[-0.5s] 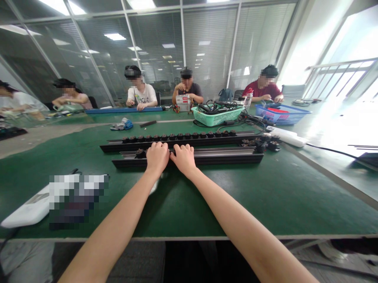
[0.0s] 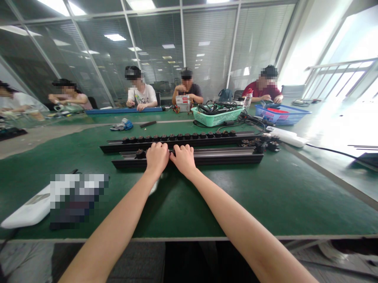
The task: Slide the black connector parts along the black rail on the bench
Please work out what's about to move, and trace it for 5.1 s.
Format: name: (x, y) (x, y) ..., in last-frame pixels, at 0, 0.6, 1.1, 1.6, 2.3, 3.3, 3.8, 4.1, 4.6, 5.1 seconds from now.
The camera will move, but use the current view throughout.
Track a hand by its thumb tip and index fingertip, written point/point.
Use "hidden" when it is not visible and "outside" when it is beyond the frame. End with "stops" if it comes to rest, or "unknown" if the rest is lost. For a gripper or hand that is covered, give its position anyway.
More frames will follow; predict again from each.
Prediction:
left hand: (166, 151)/(167, 152) (167, 151)/(167, 152) (166, 150)/(167, 150) (164, 148)/(161, 148) (164, 148)/(158, 149) (169, 149)/(162, 151) (174, 148)/(167, 152) stops
right hand: (172, 154)/(175, 152) (174, 153)/(177, 152) (174, 153)/(177, 151) (176, 152)/(178, 152) (177, 152)/(179, 152) (178, 152)/(180, 152) (177, 152)/(180, 152) (178, 152)/(180, 152) stops

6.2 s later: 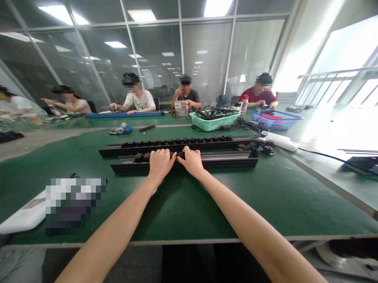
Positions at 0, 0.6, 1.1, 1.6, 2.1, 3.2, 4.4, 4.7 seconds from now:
right hand: (178, 157)/(182, 153) (181, 156)/(184, 153) (181, 156)/(185, 153) (182, 156)/(185, 154) (183, 156)/(186, 154) (186, 156)/(188, 153) stops

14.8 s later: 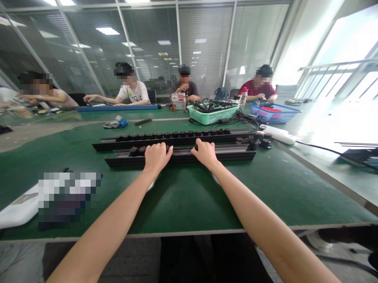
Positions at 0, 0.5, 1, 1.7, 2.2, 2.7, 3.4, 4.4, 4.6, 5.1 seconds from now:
right hand: (195, 148)/(196, 147) (194, 148)/(197, 147) (196, 148)/(197, 147) (196, 148)/(199, 147) (198, 148)/(200, 147) (198, 149)/(201, 147) (198, 148)/(201, 146) (200, 149)/(203, 146) stops

